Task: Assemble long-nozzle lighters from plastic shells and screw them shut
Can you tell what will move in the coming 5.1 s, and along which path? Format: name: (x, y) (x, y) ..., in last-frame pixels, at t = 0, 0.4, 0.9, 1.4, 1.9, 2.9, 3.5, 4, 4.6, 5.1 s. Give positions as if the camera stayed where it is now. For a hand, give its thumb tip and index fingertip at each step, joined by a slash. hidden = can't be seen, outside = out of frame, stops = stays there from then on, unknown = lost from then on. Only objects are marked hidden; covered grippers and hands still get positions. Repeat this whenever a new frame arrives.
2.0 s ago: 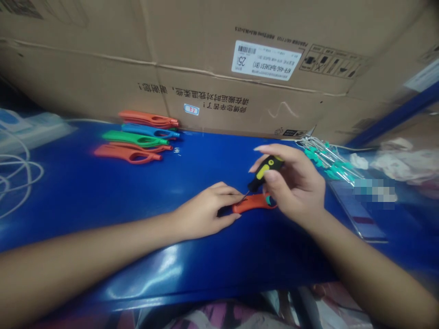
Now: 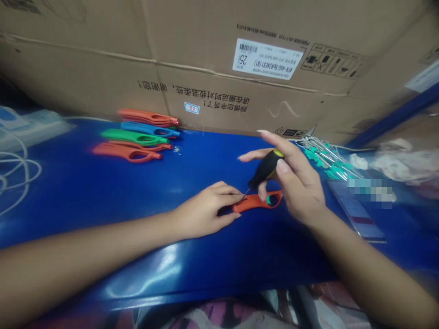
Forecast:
orange long-nozzle lighter: (261, 202) (260, 201) (256, 203) (262, 201) (262, 201) (251, 205) (239, 162) (236, 138) (233, 135) (233, 135)
black and yellow screwdriver: hidden hidden (273, 183) hidden (268, 182) (274, 189) (303, 145) (293, 150) (320, 146) (318, 153)
left hand: (240, 215)/(251, 202) (240, 215)/(251, 204) (240, 215)/(252, 206) (239, 215)/(251, 205) (239, 215)/(250, 205) (242, 216)/(247, 210) (215, 170)/(224, 164) (218, 141)/(217, 134) (194, 146)/(193, 139) (152, 146)/(149, 140)
right hand: (279, 166)/(262, 137) (273, 170)/(255, 151) (255, 187)/(257, 170) (276, 177)/(259, 151) (274, 184)/(259, 172) (255, 191)/(246, 172) (303, 135)/(309, 141) (289, 146)/(297, 150) (301, 150)/(296, 145) (293, 160)/(295, 155)

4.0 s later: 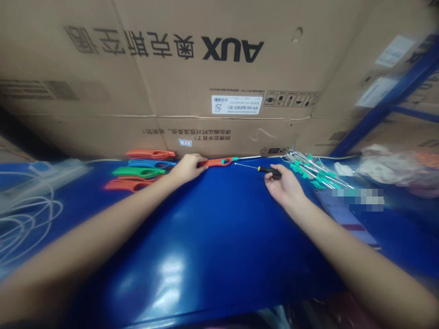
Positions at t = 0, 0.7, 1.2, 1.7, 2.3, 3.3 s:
black and yellow screwdriver: (264, 170) (286, 164) (286, 170) (285, 175) stops
green plastic shell half: (139, 171) (139, 171) (139, 171) (153, 168) (212, 218) (213, 206)
green plastic shell half: (139, 174) (139, 174) (139, 174) (153, 170) (212, 226) (215, 232)
left hand: (209, 166)/(209, 161) (186, 174)/(186, 168) (152, 179)/(150, 174) (153, 177)/(149, 178) (212, 231)/(214, 221) (204, 218)/(207, 205)
right hand: (269, 164)/(276, 168) (280, 167)/(275, 163) (280, 176)/(282, 170) unknown

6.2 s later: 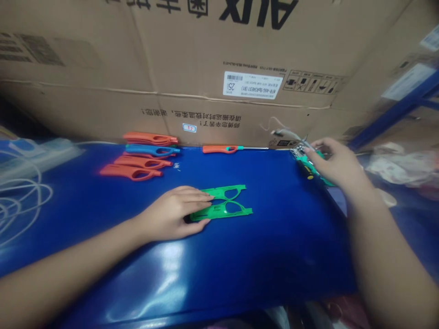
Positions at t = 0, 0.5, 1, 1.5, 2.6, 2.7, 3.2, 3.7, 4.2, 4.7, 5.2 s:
metal lighter nozzle with wires: (309, 148) (247, 190) (247, 194) (244, 203) (243, 208) (244, 208) (243, 208) (243, 209) (243, 210) stops
left hand: (207, 219)/(216, 205) (204, 219)/(208, 203) (206, 214)/(213, 194) (208, 205)/(214, 199) (210, 208)/(217, 203) stops
right hand: (306, 151)/(308, 150) (249, 195)/(245, 195) (249, 193)/(251, 203) (247, 205)/(247, 207) (250, 211)/(246, 211) (250, 212)/(245, 209) (252, 211)/(245, 211) (252, 213)/(244, 213) (253, 214)/(240, 209) stops

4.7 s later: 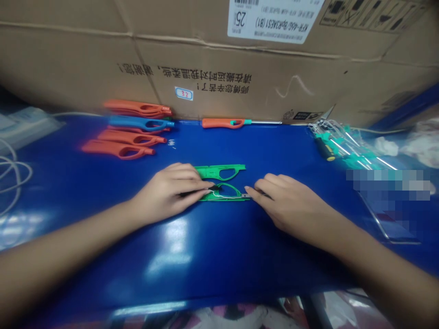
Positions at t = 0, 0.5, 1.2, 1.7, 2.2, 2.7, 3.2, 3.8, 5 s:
green plastic shell half: (219, 196) (220, 197) (218, 198) (216, 198) (216, 199) (214, 200) (215, 209) (215, 211) (216, 205)
metal lighter nozzle with wires: (246, 196) (246, 199) (245, 200) (246, 201) (247, 201) (245, 202) (294, 202) (291, 203) (301, 206)
left hand: (208, 194)/(217, 187) (208, 194)/(216, 188) (208, 194)/(218, 188) (207, 195)/(223, 188) (209, 196)/(221, 191) (212, 196)/(219, 192) (218, 203)/(224, 201) (219, 207)/(224, 204) (215, 202)/(222, 198)
right hand: (262, 199)/(246, 190) (262, 203)/(246, 193) (247, 198)/(247, 203) (250, 197)/(252, 203) (251, 198)/(253, 204) (239, 203)/(226, 189) (231, 216)/(223, 209) (228, 216)/(221, 215) (245, 234)/(239, 237)

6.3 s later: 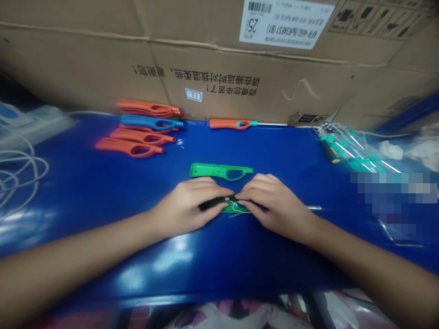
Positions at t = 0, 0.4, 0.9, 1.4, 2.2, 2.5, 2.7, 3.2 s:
metal lighter nozzle with wires: (310, 207) (311, 207) (315, 210) (319, 215) (288, 207) (278, 205) (318, 205) (317, 205)
left hand: (228, 204)/(238, 197) (229, 205)/(237, 198) (230, 208)/(236, 200) (229, 208)/(234, 203) (223, 214)/(237, 200) stops
right hand: (241, 202)/(236, 203) (243, 204)/(239, 206) (244, 203)/(238, 206) (244, 207)/(237, 206) (257, 197)/(255, 200) (255, 197)/(252, 197) (247, 202)/(249, 204) (245, 201)/(246, 205)

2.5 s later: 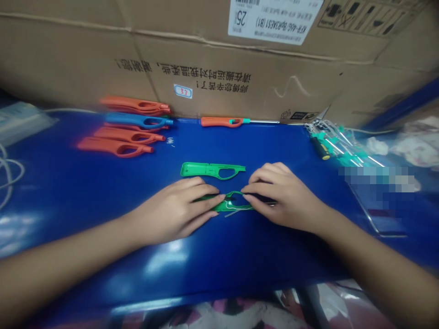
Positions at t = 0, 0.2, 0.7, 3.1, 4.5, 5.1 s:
metal lighter nozzle with wires: (270, 203) (308, 202) (307, 202) (268, 200) stops
small teal plastic trigger: hidden hidden hidden hidden (263, 173) (251, 184)
right hand: (247, 196)/(244, 195) (239, 201)/(242, 203) (237, 200)/(239, 204) unknown

